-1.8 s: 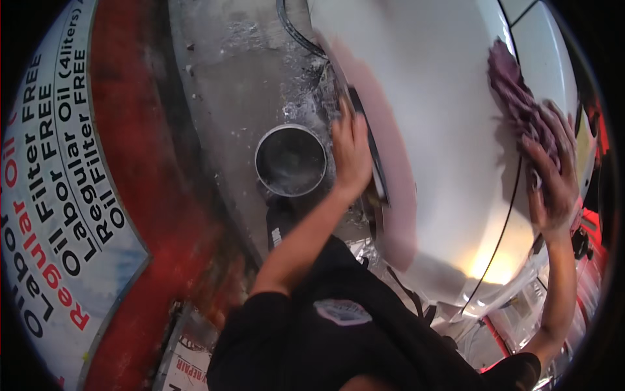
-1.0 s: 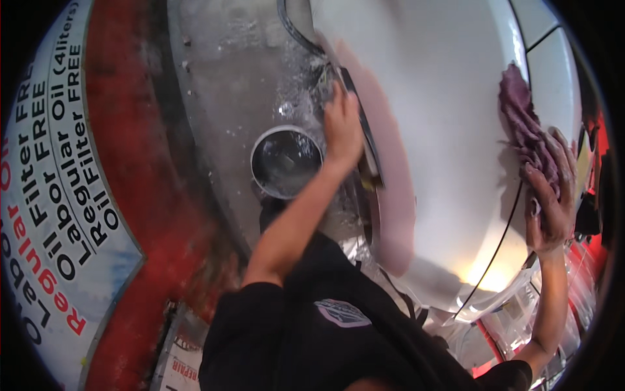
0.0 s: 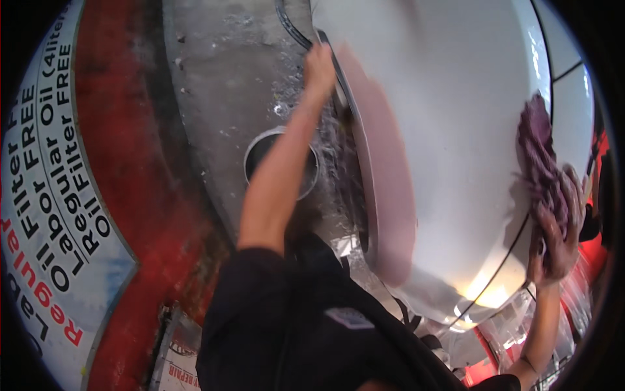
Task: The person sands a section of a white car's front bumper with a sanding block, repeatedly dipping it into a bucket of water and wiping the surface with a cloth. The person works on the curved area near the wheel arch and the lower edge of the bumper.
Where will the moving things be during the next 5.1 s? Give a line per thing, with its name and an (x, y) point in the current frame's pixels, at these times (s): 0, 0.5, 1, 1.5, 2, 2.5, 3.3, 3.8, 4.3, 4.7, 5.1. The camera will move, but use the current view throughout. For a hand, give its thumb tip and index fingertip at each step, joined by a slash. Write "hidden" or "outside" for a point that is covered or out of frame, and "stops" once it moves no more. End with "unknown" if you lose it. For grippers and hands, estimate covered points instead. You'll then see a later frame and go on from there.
long sanding block with tan sandpaper: (335, 70) (329, 68) (354, 92) (373, 131) (354, 89) (327, 65) (370, 130) (353, 126) (346, 104) (358, 108) (367, 136)
purple cloth: (542, 158) (541, 151) (545, 164) (553, 201) (556, 198) (553, 168) (553, 158) (550, 144) (546, 129) (550, 143) (548, 148)
left hand: (325, 45)/(327, 46) (317, 49)/(323, 52) (337, 59)/(341, 59) (352, 73)/(345, 62) (335, 55)/(332, 53) (324, 40)/(326, 41) (361, 88)/(353, 75) (353, 107)/(339, 85) (335, 70)/(338, 65) (354, 83)/(345, 64) (358, 104)/(343, 78)
right hand: (546, 228)/(541, 201) (545, 220)/(540, 191) (544, 231)/(541, 206) (535, 264)/(544, 231) (537, 259)/(551, 219) (544, 239)/(549, 206) (552, 234)/(550, 204) unknown

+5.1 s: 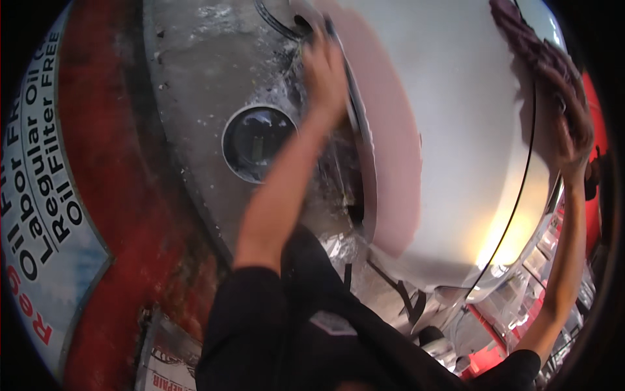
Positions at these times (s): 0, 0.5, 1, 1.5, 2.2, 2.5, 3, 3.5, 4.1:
long sanding block with tan sandpaper: (347, 80) (339, 81) (326, 84) (347, 103) (377, 149) (383, 167) (377, 171) (373, 125) (342, 63)
purple cloth: (527, 44) (551, 114) (541, 90) (549, 102) (554, 104) (550, 102) (548, 102) (551, 106) (546, 94)
left hand: (334, 46)/(317, 28) (331, 37)/(320, 27) (311, 39)/(306, 32) (347, 70)/(328, 44) (375, 126)/(356, 95) (385, 147)/(363, 115) (377, 137)/(359, 106) (372, 97)/(349, 70) (334, 37)/(319, 21)
right hand: (559, 102)/(546, 65) (547, 167)/(551, 134) (548, 146)/(548, 115) (549, 149)/(550, 120) (553, 158)/(555, 127) (553, 158)/(554, 128) (553, 160)/(554, 131) (552, 165)/(556, 137) (550, 156)/(551, 125)

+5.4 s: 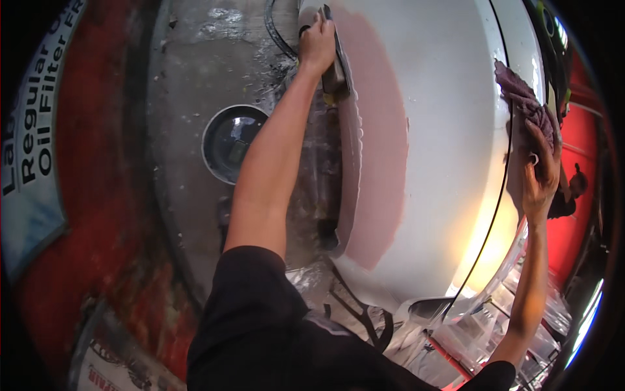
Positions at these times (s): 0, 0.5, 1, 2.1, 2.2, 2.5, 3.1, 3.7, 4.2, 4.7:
long sanding block with tan sandpaper: (335, 59) (343, 61) (357, 88) (327, 74) (317, 40) (247, 114) (158, 296) (189, 367) (119, 273) (132, 299)
purple cloth: (524, 100) (530, 119) (530, 131) (525, 135) (529, 129) (525, 128) (371, 103) (332, 13) (343, 99) (341, 193)
left hand: (331, 29)/(328, 26) (336, 29)/(336, 29) (355, 53)/(346, 42) (331, 42)/(328, 41) (320, 12)/(318, 15) (249, 93)/(245, 84) (143, 278)/(144, 275) (167, 351)/(171, 350) (106, 255)/(105, 242) (115, 281)/(114, 272)
right hand: (531, 154)/(531, 123) (531, 175)/(533, 148) (531, 184)/(532, 156) (526, 185)/(528, 159) (524, 179)/(524, 156) (517, 171)/(522, 143) (359, 137)/(354, 122) (327, 25)/(326, 22) (336, 125)/(336, 127) (328, 221)/(328, 218)

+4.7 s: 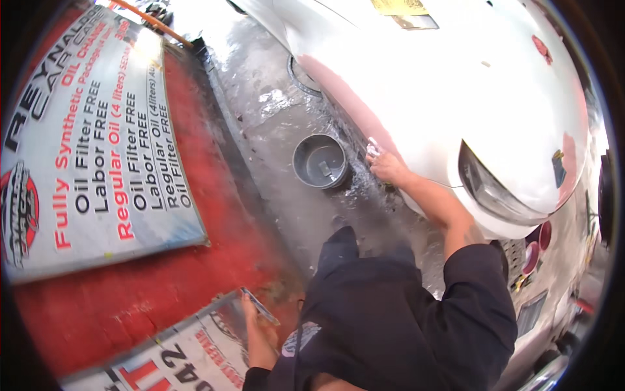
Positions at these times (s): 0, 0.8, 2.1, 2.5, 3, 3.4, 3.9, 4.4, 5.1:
long sanding block with tan sandpaper: (260, 307) (324, 266) (304, 206) (257, 182) (266, 139) (311, 128) (329, 85) (367, 4) (397, 6)
purple cloth: (373, 149) (402, 211) hidden hidden (249, 140) (292, 122) (313, 71) outside outside
small grey sanding block: (418, 22) (418, 22) (418, 22) (418, 22) (418, 22) (418, 22) (418, 22) (418, 22) (461, 49)
left hand: (244, 292)/(245, 288) (303, 257)/(301, 248) (286, 206)/(295, 195) (247, 180)/(263, 169) (253, 135)/(258, 134) (289, 111)/(293, 110) (323, 75)/(330, 79) outside outside
right hand: (377, 171)/(378, 170) (401, 212)/(395, 204) (317, 221)/(308, 210) (260, 189)/(260, 161) (261, 141)/(268, 127) (305, 126)/(316, 114) (307, 95)/(333, 83) (423, 41)/(443, 57) (466, 64)/(473, 72)

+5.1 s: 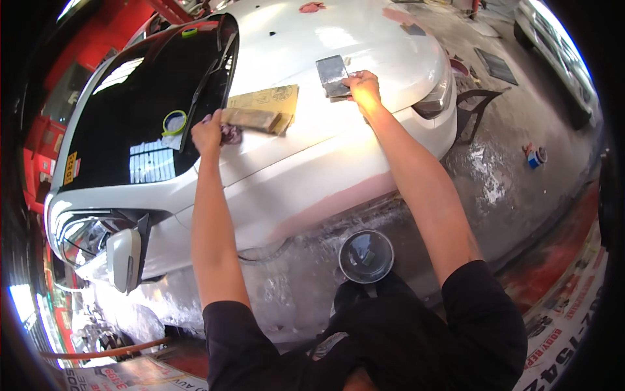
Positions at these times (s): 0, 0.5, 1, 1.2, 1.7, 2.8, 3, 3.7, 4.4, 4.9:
purple cloth: (230, 134) (354, 193) (360, 260) (359, 265) (351, 255) (367, 214) (373, 211) (374, 134) (379, 120) (382, 122)
small grey sanding block: (333, 76) (363, 164) (371, 244) (376, 249) hidden (396, 198) (392, 189) stops
left hand: (218, 111)/(213, 123) (343, 168)/(343, 163) (367, 247)/(369, 248) (362, 256)/(363, 255) (357, 255)/(357, 253) (371, 211)/(375, 207) (373, 206)/(384, 204) (373, 128)/(392, 131) (381, 119)/(393, 111) (378, 121)/(393, 115)
right hand: (340, 80)/(347, 77) (378, 176)/(381, 166) (370, 257)/(375, 246) (373, 260)/(374, 253) (363, 248)/(363, 247) (386, 198)/(399, 193) (380, 191)/(396, 185) (376, 197)/(395, 189) (384, 189)/(397, 188) (391, 185)/(399, 186)

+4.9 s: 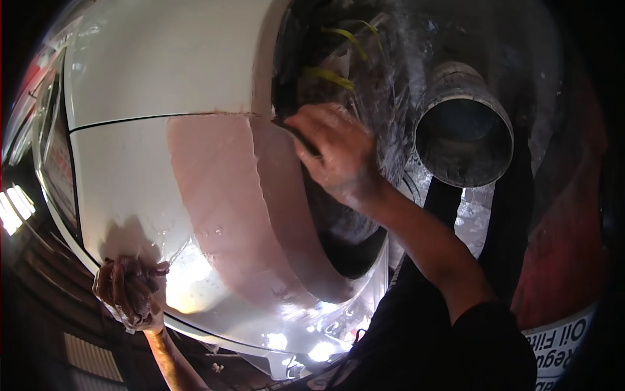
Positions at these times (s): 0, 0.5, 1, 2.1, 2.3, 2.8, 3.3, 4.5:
small grey sanding block: (301, 139) (306, 144) (289, 147) (279, 145) (280, 125) (242, 101) (243, 96) (286, 136)
left hand: (145, 270)/(121, 267) (142, 275)/(121, 265) (133, 283)/(115, 268) (133, 277)/(119, 269) (136, 276)/(121, 264) (140, 271)/(127, 259) (139, 274)/(122, 261) (134, 283)/(120, 266)
right hand: (287, 141)/(287, 123) (295, 142)/(294, 123) (290, 145)/(289, 122) (288, 143)/(284, 125) (283, 132)/(279, 114) (240, 106)/(233, 89) (247, 109)/(243, 91) (292, 135)/(284, 118)

